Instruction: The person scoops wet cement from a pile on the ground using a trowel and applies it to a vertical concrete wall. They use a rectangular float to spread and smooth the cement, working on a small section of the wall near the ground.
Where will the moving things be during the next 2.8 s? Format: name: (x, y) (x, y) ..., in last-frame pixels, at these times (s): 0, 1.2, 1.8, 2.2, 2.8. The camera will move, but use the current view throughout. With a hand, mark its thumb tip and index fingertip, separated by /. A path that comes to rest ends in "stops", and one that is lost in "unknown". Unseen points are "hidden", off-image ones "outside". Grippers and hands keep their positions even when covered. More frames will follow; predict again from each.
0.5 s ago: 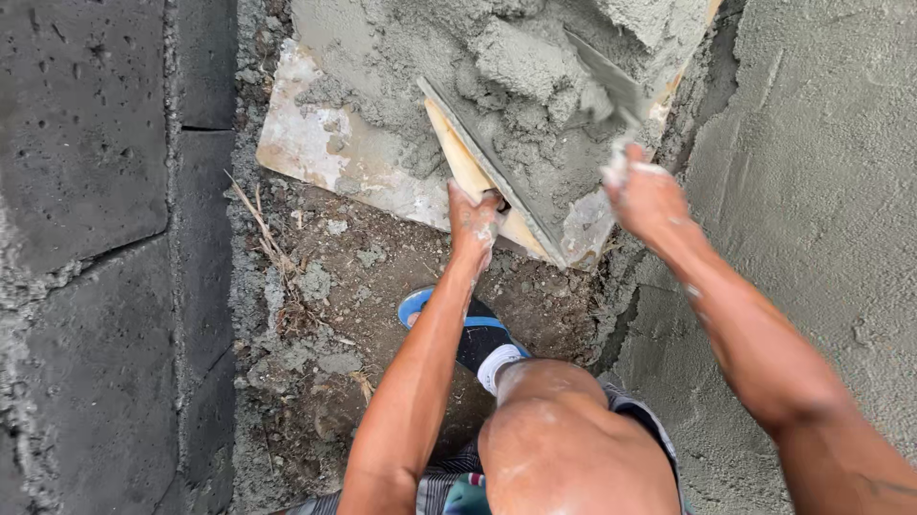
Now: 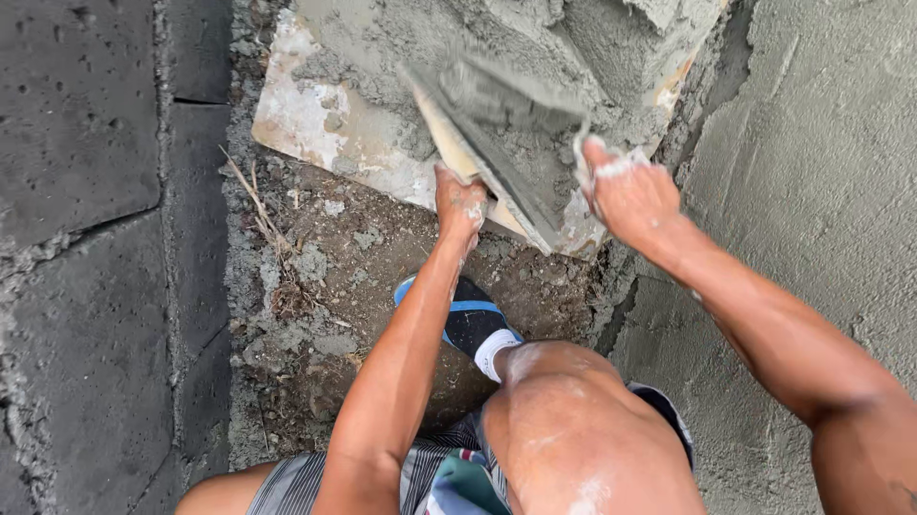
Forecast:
rectangular float with wooden handle: (477, 160) (330, 271) (274, 421) (257, 418) (244, 422)
metal trowel: (542, 103) (312, 248) (209, 458) (214, 466) (224, 415)
left hand: (484, 176)/(466, 151) (333, 264)/(330, 258) (263, 421)/(254, 416) (241, 425)/(241, 417) (233, 427)/(240, 422)
right hand: (594, 167)/(606, 155) (432, 266)/(415, 232) (252, 449)/(237, 423) (239, 476)/(238, 438) (283, 419)/(265, 403)

